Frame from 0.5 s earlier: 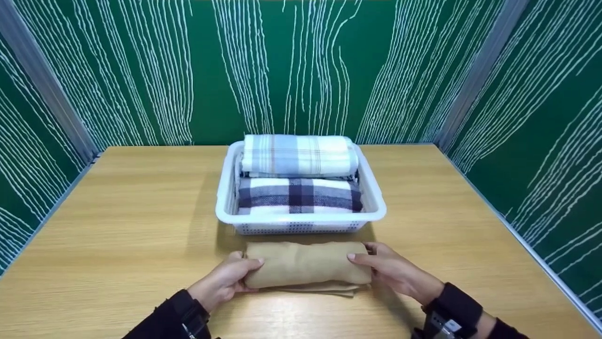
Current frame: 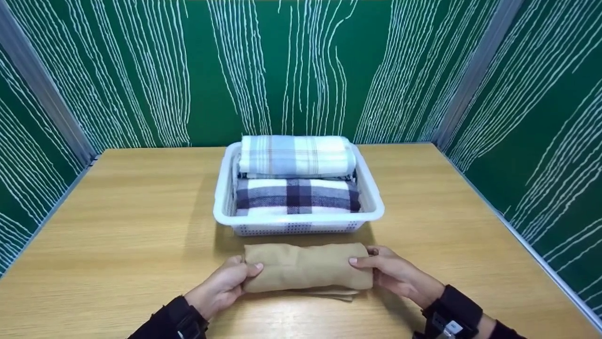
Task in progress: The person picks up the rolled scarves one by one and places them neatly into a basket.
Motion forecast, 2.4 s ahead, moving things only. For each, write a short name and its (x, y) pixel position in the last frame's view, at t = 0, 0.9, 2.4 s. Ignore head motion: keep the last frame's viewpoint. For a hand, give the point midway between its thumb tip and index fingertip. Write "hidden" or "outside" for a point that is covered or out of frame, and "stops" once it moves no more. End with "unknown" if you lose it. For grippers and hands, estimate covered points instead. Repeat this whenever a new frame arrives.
rolled tan scarf: (307, 267) (308, 223) (300, 193)
left hand: (273, 261) (265, 216) (265, 191)
right hand: (359, 256) (370, 210) (357, 181)

